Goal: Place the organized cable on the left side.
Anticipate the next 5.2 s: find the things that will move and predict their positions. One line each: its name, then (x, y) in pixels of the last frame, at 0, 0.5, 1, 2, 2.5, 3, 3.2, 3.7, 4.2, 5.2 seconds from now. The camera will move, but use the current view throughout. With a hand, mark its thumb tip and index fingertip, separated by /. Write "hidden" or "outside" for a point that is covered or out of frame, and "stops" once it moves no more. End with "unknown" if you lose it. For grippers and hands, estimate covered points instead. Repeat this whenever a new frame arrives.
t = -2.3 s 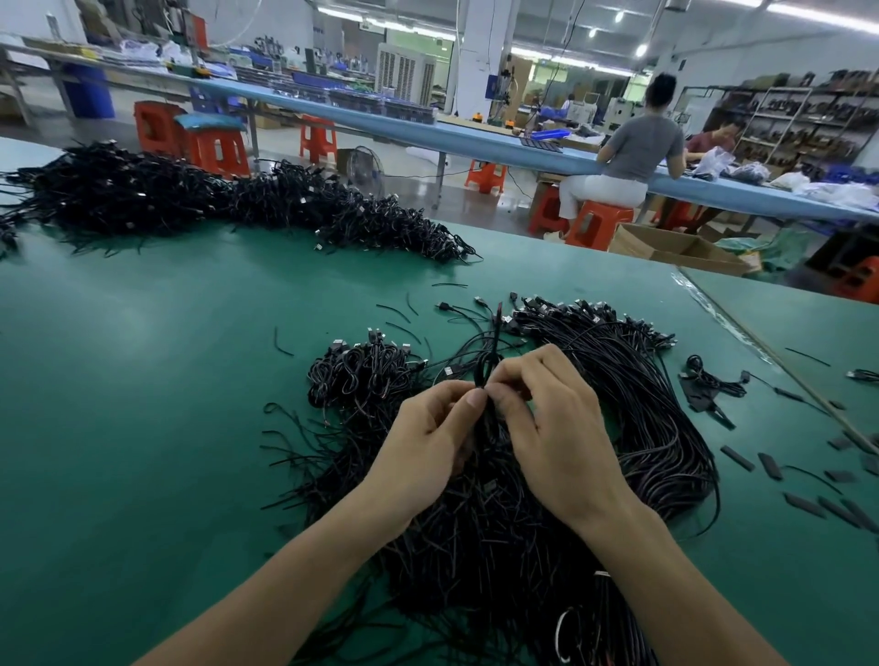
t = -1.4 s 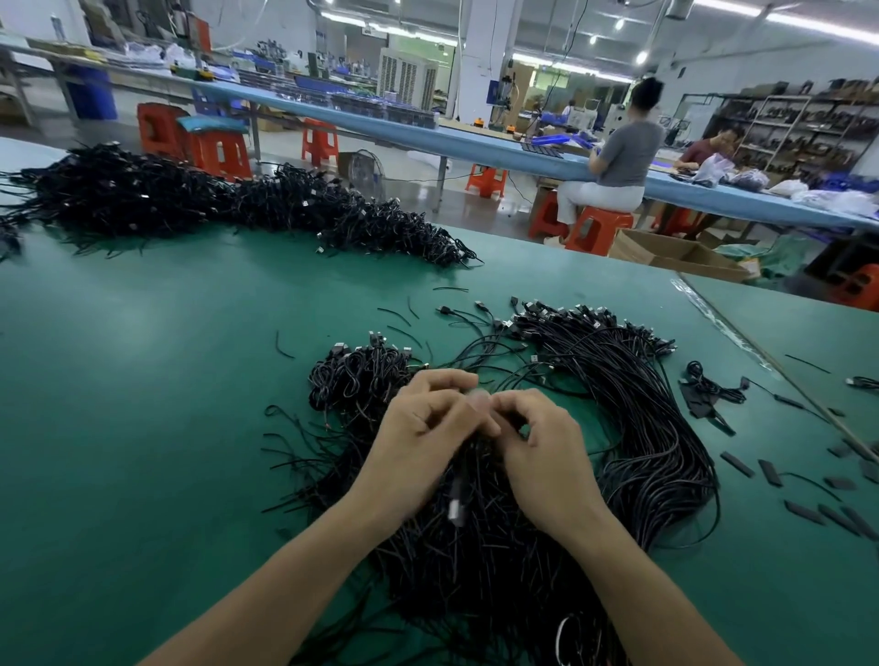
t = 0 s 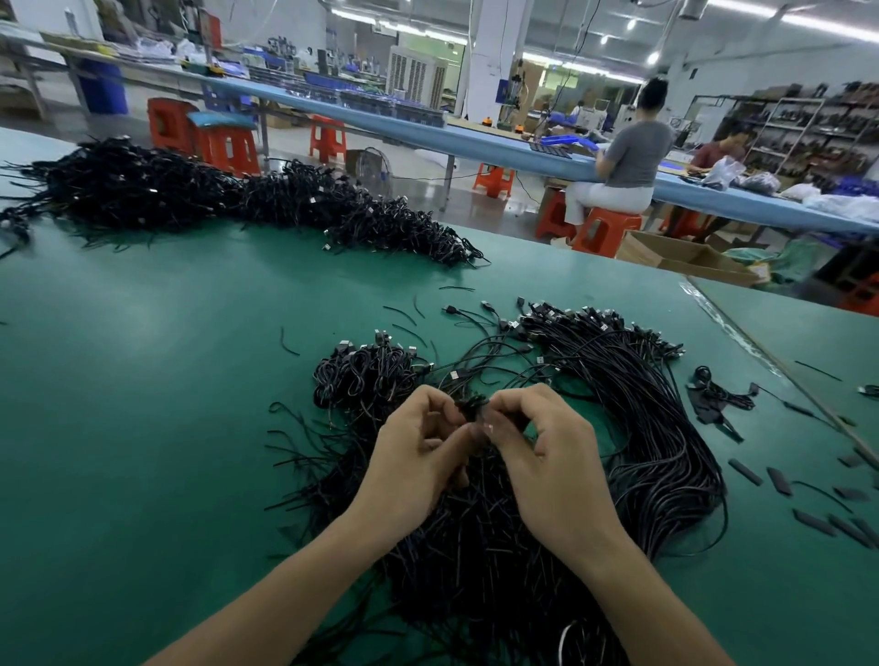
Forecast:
black USB cable: (472, 411) (484, 445) (478, 417) (373, 364) hidden hidden hidden hidden hidden hidden
black USB cable: hidden hidden hidden hidden (530, 385) (438, 396) (454, 345) (480, 404) (500, 409) (435, 415)
left hand: (484, 424)/(459, 422) (495, 421)/(499, 443) (468, 430)/(478, 426) (374, 373)/(365, 340) (516, 435)/(520, 375) (431, 322)/(454, 342) (386, 279)/(400, 305) (481, 378)/(449, 397) (500, 415)/(465, 485) (458, 335)/(484, 380)
right hand: (482, 414)/(477, 423) (477, 435)/(466, 436) (483, 421)/(474, 429) (569, 459)/(573, 454) (550, 395)/(534, 389) (485, 403)/(467, 402) (604, 380)/(588, 380) (484, 411)/(473, 421) (536, 381)/(521, 416) (480, 425)/(472, 466)

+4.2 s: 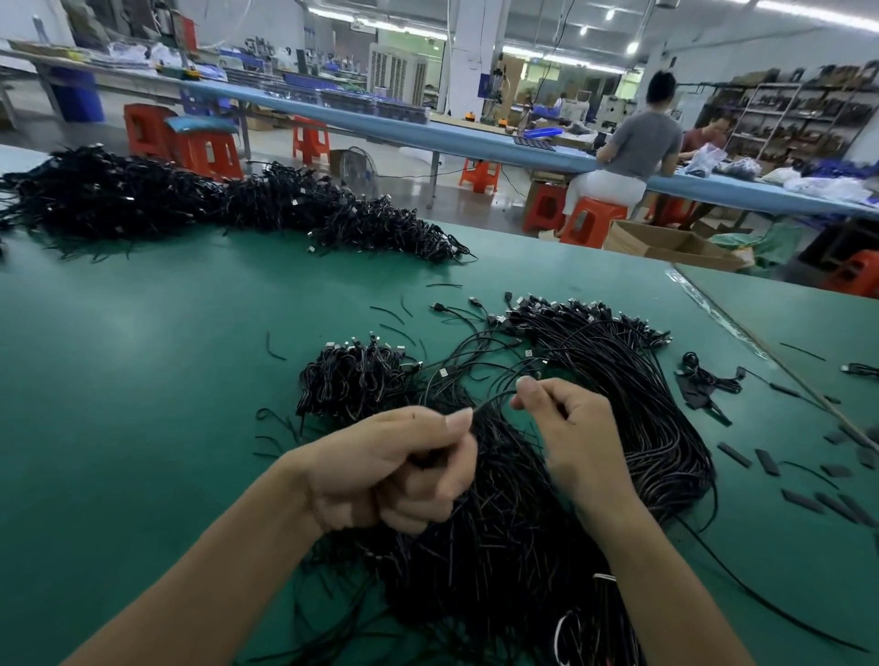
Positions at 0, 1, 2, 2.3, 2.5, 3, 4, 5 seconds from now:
black USB cable: (483, 405) (418, 414) (452, 421) (456, 445) (443, 471) (451, 470) (434, 420) (437, 410)
black twist tie: hidden hidden hidden hidden hidden hidden (483, 442) (461, 387)
left hand: (481, 412)/(448, 484) (438, 333)/(465, 377) (470, 378)/(485, 412) (480, 395)/(467, 482) (483, 419)/(435, 476) (471, 400)/(517, 466) (433, 389)/(445, 435) (417, 361)/(466, 403)
right hand: (520, 375)/(507, 411) (464, 422)/(459, 464) (451, 452)/(462, 480) (469, 431)/(478, 437) (464, 459)/(482, 453) (460, 429)/(469, 434) (485, 415)/(482, 427) (449, 431)/(432, 426)

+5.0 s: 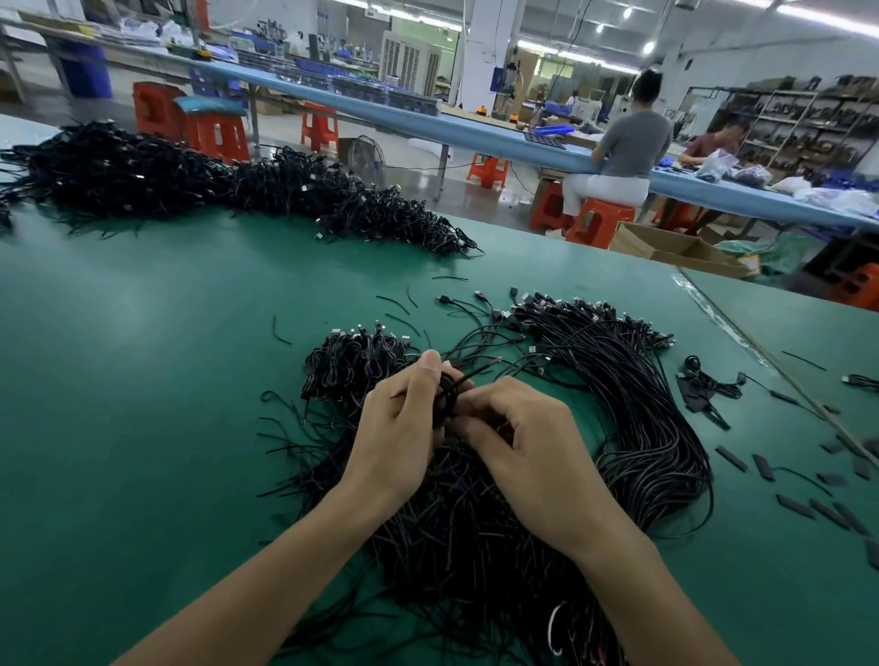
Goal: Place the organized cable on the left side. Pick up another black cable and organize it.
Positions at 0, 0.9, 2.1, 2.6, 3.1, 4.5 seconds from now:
black USB cable: (445, 398) (454, 411) (458, 480) (476, 432) (500, 389) (461, 416)
black twist tie: (470, 376) (441, 408) hidden hidden hidden hidden
left hand: (427, 349)/(475, 392) (457, 358)/(453, 433) (490, 529)/(476, 508) (498, 430)/(517, 411) (499, 400)/(491, 377) (447, 378)/(469, 384)
right hand: (456, 419)/(439, 414) (463, 433)/(459, 442) (448, 455)/(455, 456) (497, 406)/(500, 409) (507, 391)/(502, 393) (464, 435)/(461, 439)

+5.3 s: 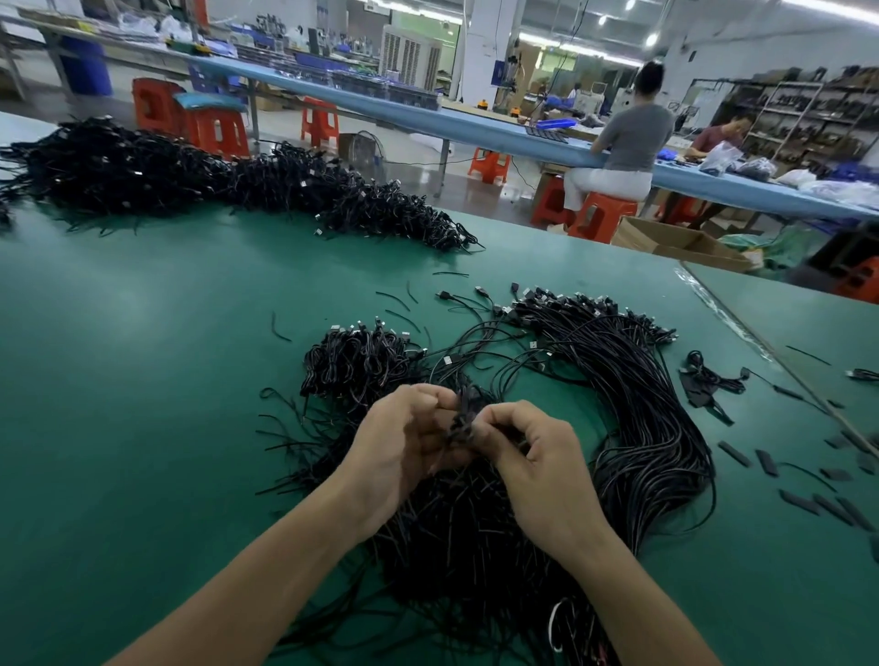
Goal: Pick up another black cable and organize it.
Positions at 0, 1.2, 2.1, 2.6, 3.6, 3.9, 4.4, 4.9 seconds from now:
black USB cable: (463, 426) (396, 367) hidden hidden hidden hidden hidden hidden
black USB cable: hidden hidden (499, 424) (477, 361) (496, 366) (515, 353) (494, 395) (437, 413)
left hand: (447, 397)/(460, 407) (409, 361)/(415, 358) (518, 384)/(525, 387) (453, 288)/(435, 339) (491, 371)/(472, 383) (497, 333)/(502, 329) (482, 395)/(455, 457) (436, 344)/(479, 362)
right hand: (468, 426)/(464, 439) (599, 442)/(590, 426) (490, 437)/(500, 452) (575, 375)/(608, 441) (541, 364)/(531, 398) (577, 403)/(564, 392) (534, 379)/(524, 398) (457, 445)/(456, 487)

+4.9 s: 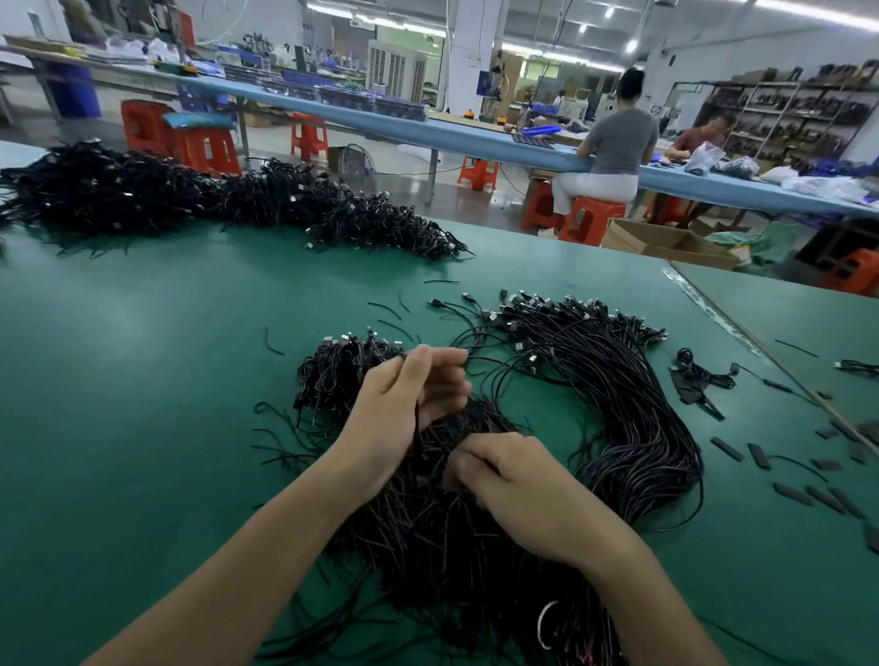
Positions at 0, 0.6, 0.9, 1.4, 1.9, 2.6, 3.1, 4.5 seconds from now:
black USB cable: (429, 419) (393, 404) (422, 405) (404, 414) (445, 442) (452, 442) (420, 407) (450, 416)
left hand: (425, 352)/(468, 368) (416, 331)/(422, 376) (433, 363)/(464, 380) (416, 332)/(455, 374) (469, 397)/(466, 490) (466, 386)/(497, 425) (420, 363)/(428, 433) (439, 371)/(491, 395)
right hand: (449, 450)/(449, 491) (458, 403)/(451, 435) (439, 432)/(445, 458) (433, 430)/(447, 471) (467, 421)/(479, 419) (464, 405)/(482, 411) (462, 416)/(477, 432) (462, 401)/(438, 382)

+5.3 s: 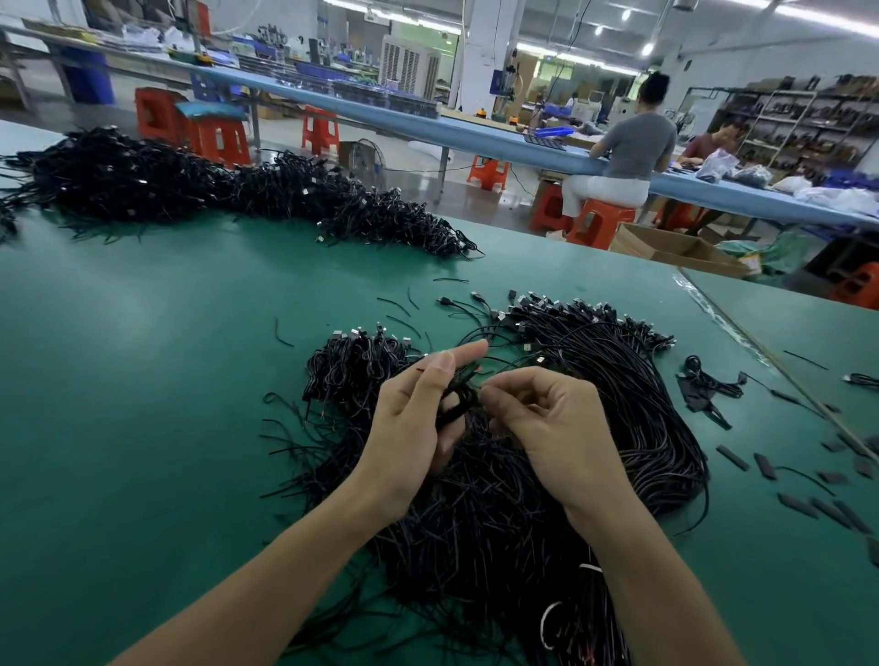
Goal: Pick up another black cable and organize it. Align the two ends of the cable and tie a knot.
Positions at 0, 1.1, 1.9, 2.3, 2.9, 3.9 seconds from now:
black USB cable: (455, 408) (447, 389) (450, 398) (442, 457) (463, 474) (460, 413)
black twist tie: (474, 384) (453, 384) (432, 390) hidden hidden hidden
left hand: (450, 347)/(486, 337) (433, 340)/(460, 416) (439, 350)/(448, 426) (475, 407)/(446, 448) (500, 523)/(493, 503) (467, 398)/(476, 400)
right hand: (478, 393)/(478, 392) (463, 403)/(447, 411) (460, 419)/(463, 427) (458, 438)/(460, 444) (453, 454)/(459, 454) (472, 405)/(469, 413)

